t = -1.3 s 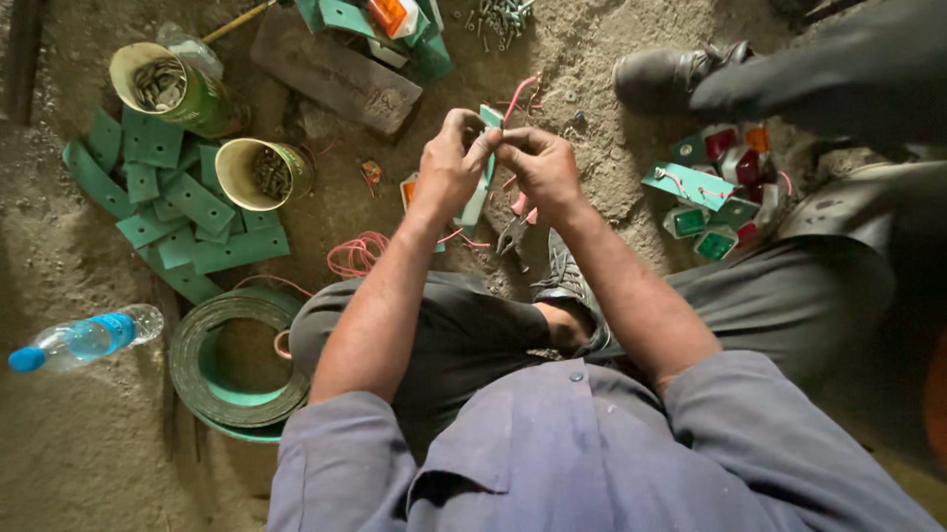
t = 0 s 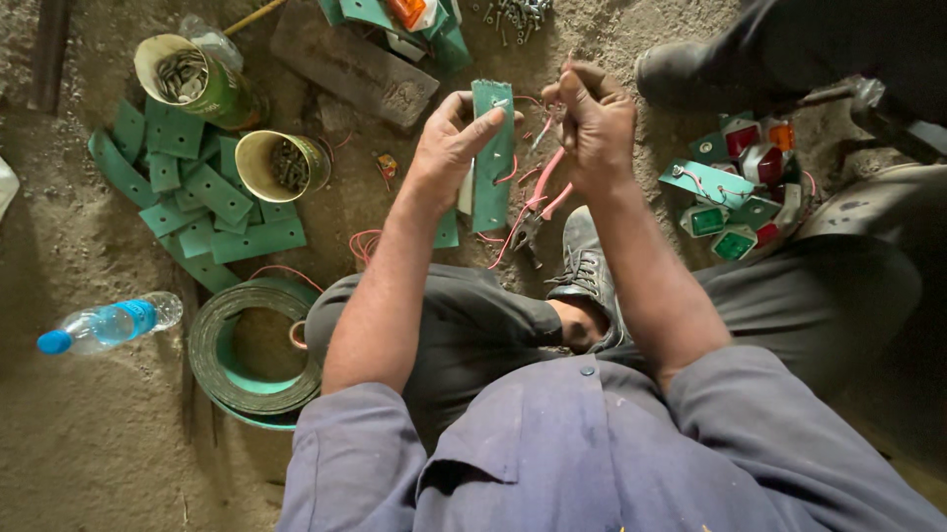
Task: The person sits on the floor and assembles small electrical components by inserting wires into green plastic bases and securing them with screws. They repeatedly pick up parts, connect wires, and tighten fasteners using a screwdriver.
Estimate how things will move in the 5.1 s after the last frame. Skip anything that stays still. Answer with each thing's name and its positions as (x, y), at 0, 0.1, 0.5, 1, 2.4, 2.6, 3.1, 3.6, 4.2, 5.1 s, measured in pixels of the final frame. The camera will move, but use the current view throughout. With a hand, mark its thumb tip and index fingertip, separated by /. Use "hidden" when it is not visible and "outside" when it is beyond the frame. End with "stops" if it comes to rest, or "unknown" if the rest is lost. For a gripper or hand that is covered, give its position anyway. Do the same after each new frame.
green plastic strip with green lamp and red wire: (491, 155) (494, 155) (501, 157) (499, 148) (501, 168) (505, 165) (509, 150) (508, 152) (510, 138) (507, 129)
left hand: (499, 113)/(498, 101) (502, 117)/(498, 99) (511, 128)/(504, 102) (496, 109)/(500, 102) (512, 152)/(504, 130) (516, 154)/(506, 133) (522, 144)/(502, 125) (524, 135)/(513, 120) (517, 139)/(505, 115) (515, 136)/(502, 127)
right hand: (571, 77)/(562, 73) (549, 93)/(547, 93) (519, 115)/(522, 111) (509, 144)/(505, 113) (516, 131)/(518, 124) (516, 128)/(526, 120) (518, 127)/(519, 117) (590, 82)/(573, 88) (533, 119)/(535, 104) (522, 131)/(522, 118)

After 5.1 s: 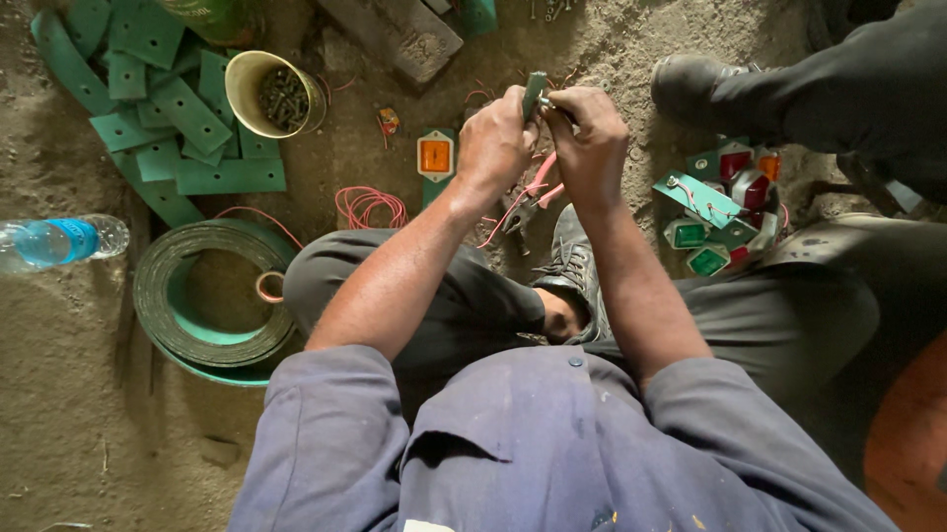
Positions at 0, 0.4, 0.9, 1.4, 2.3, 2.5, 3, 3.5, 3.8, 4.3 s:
green plastic strip with green lamp and red wire: (531, 106) (531, 101) (524, 98) (528, 99) (525, 99) (523, 107) (541, 128) (701, 219) (919, 291) (744, 286)
left hand: (534, 116)/(523, 103) (527, 120)/(523, 103) (527, 121)/(516, 105) (532, 116)/(522, 100) (511, 123)/(517, 101) (510, 137)/(517, 107) (523, 147)/(530, 128) (543, 179)/(566, 124) (517, 159)/(539, 115) (492, 157)/(500, 120)
right hand: (548, 110)/(553, 97) (544, 107)/(553, 97) (540, 103)/(544, 91) (547, 81)/(555, 106) (515, 119)/(540, 106) (522, 127)/(546, 109) (533, 142)/(544, 142) (726, 215)/(730, 199) outside (762, 281)/(774, 272)

